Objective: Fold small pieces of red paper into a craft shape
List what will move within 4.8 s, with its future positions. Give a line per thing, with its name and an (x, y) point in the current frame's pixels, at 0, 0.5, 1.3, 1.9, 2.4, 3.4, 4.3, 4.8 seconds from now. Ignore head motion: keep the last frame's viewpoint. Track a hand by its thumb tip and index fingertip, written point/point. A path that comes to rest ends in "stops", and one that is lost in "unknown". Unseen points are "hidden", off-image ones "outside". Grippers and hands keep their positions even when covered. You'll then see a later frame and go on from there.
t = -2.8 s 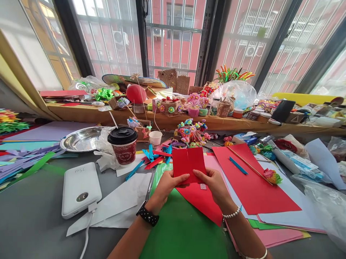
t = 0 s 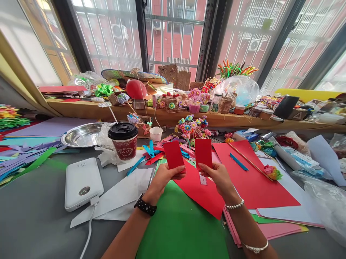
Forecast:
small red paper rectangle: (204, 155) (201, 156) (188, 162) (180, 166) (186, 169) (195, 184) (191, 178) (187, 175)
left hand: (184, 166)/(183, 167) (178, 161)/(174, 156) (187, 166)/(186, 167) (181, 161)/(186, 162) (185, 164)/(188, 170) (195, 176)/(194, 183) (190, 170)/(189, 177) (187, 168)/(186, 173)
right hand: (201, 164)/(199, 165) (199, 166)/(196, 169) (197, 169)/(195, 154) (189, 174)/(182, 160) (193, 169)/(187, 163) (194, 168)/(191, 172) (194, 167)/(190, 167) (189, 174)/(185, 175)

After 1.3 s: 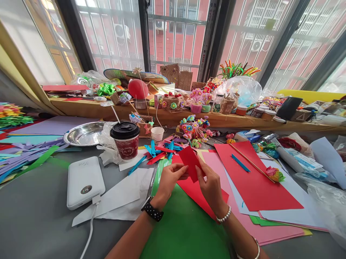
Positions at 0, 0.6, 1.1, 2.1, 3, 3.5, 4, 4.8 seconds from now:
small red paper rectangle: (190, 163) (181, 167) (187, 170) (197, 184) (192, 178) (189, 175) stops
left hand: (189, 166)/(188, 167) (183, 161)/(188, 163) (187, 165)/(190, 170) (197, 176)/(195, 183) (192, 171)/(191, 177) (189, 168)/(188, 174) (189, 168)/(188, 174) (185, 165)/(186, 167)
right hand: (199, 169)/(197, 155) (191, 174)/(184, 161) (195, 170)/(189, 163) (196, 169)/(192, 172) (196, 168)/(192, 167) (191, 174)/(187, 176) (191, 175)/(188, 178) (190, 176)/(190, 180)

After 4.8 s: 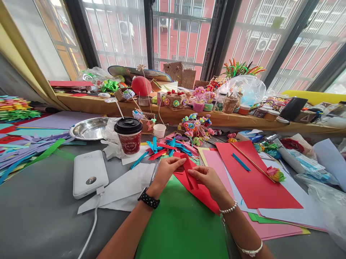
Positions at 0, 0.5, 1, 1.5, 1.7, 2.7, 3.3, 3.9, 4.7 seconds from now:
small red paper rectangle: (190, 172) (188, 171) (191, 167) (187, 163) (188, 163) (189, 171) (184, 177) (188, 170) (189, 170)
left hand: (186, 161)/(187, 163) (184, 158)/(185, 162) (191, 165)/(190, 166) (187, 162)/(186, 163) (190, 165)/(188, 167) (190, 167)/(191, 170) (189, 170)/(189, 174) (185, 168)/(185, 172) (186, 167)/(183, 172)
right hand: (191, 172)/(190, 176) (189, 174)/(188, 178) (191, 171)/(190, 175) (191, 171)/(190, 174) (192, 170)/(191, 173) (196, 167)/(194, 168) (194, 167)/(192, 171) (200, 164)/(198, 167) (201, 163)/(200, 165)

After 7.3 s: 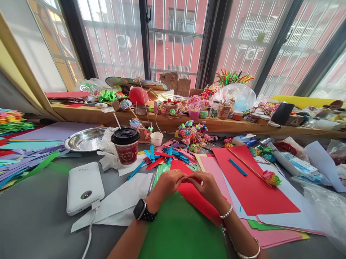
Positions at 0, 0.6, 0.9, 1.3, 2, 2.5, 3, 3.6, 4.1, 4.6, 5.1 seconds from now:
small red paper rectangle: (185, 179) (185, 173) (186, 180) (191, 172) (189, 176) (191, 167) (185, 169) (188, 176) (186, 180) (178, 168) (187, 172)
left hand: (186, 178)/(188, 179) (181, 174)/(182, 174) (186, 178)/(188, 179) (177, 171)/(179, 171) (181, 175)/(185, 176) (172, 166)/(174, 167) (183, 168)/(183, 169) (187, 172)/(187, 177) (185, 171)/(185, 174) (174, 162)/(172, 164) (183, 167)/(185, 162)
right hand: (190, 178)/(185, 179) (203, 168)/(198, 167) (191, 178)/(186, 179) (198, 172)/(195, 173) (195, 174)/(192, 176) (200, 169)/(197, 171) (193, 172)/(190, 175) (191, 173)/(189, 177) (190, 175)/(186, 177) (192, 180)/(190, 183) (189, 177)/(190, 184)

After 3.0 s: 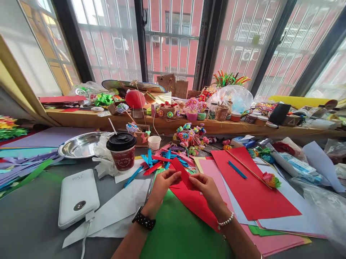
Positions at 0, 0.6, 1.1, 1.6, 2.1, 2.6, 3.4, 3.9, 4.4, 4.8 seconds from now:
small red paper rectangle: (183, 174) (186, 181) (185, 185) (177, 173) (186, 177) (189, 186) (189, 191) (188, 190) (185, 190) (184, 195)
left hand: (181, 173)/(181, 174) (185, 177)/(186, 182) (184, 176)/(183, 179) (172, 167)/(170, 168) (181, 172)/(183, 167) (192, 184)/(191, 177) (189, 177)/(190, 182) (187, 175)/(182, 186) (184, 173)/(187, 174) (183, 173)/(187, 176)
right hand: (192, 177)/(188, 179) (190, 178)/(188, 182) (189, 180)/(185, 182) (191, 185)/(189, 188) (188, 182)/(189, 190) (192, 176)/(190, 174) (196, 177)/(192, 173) (195, 181)/(187, 170) (193, 184)/(186, 174) (192, 185)/(184, 177)

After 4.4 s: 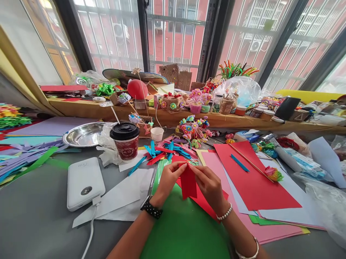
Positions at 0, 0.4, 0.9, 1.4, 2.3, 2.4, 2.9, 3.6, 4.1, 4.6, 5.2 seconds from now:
small red paper rectangle: (188, 181) (187, 186) (185, 186) (185, 189) (187, 195) (187, 195) (184, 194) (181, 193) (181, 194) (178, 202) (186, 158)
left hand: (188, 165)/(190, 166) (186, 165)/(190, 168) (186, 165)/(188, 169) (189, 167)/(191, 171) (192, 179)/(187, 167) (192, 179)/(187, 167) (193, 180)/(185, 171) (191, 180)/(184, 171) (190, 180)/(184, 172) (192, 192)/(189, 180) (189, 167)/(189, 167)
right hand: (196, 176)/(189, 166) (195, 177)/(187, 168) (193, 178)/(183, 171) (191, 172)/(190, 178) (193, 174)/(192, 179) (192, 174)/(191, 179) (193, 172)/(192, 178) (191, 176)/(195, 185) (190, 177)/(196, 187) (191, 176)/(194, 187) (196, 168)/(195, 173)

